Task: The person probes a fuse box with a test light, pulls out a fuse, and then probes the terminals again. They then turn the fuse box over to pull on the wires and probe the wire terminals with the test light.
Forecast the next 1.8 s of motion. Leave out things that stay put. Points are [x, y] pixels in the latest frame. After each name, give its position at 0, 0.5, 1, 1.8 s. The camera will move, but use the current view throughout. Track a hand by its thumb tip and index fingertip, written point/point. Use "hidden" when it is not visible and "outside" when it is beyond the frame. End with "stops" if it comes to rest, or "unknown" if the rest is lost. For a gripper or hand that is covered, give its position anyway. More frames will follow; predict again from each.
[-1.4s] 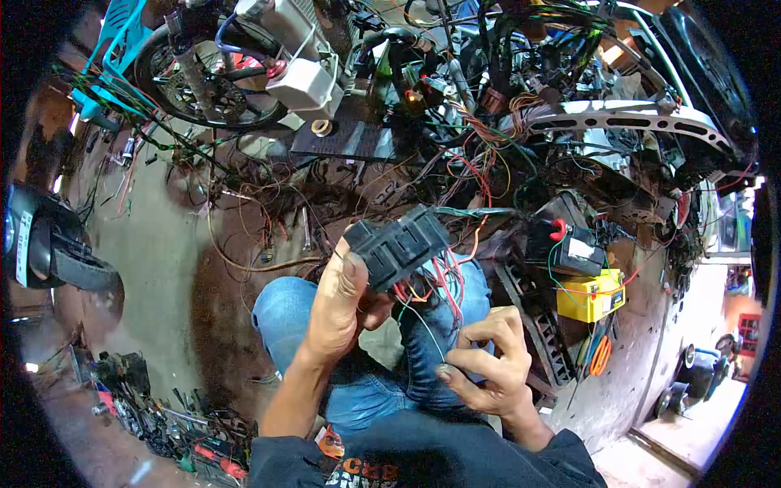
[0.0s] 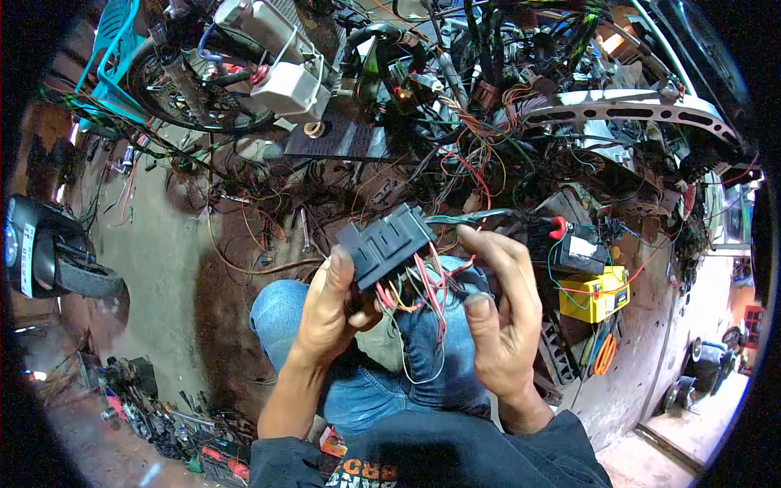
black fuse box with wires: [387, 246] [460, 236] [544, 235] [448, 322]
thin teal wire: [423, 379] [372, 313] [363, 333] [346, 361]
left hand: [332, 244]/[389, 253] [370, 287]/[365, 252] [305, 343]/[291, 340] [276, 345]/[264, 339]
right hand: [460, 300]/[474, 233] [488, 258]/[481, 201] [586, 279]/[554, 214] [452, 365]/[470, 275]

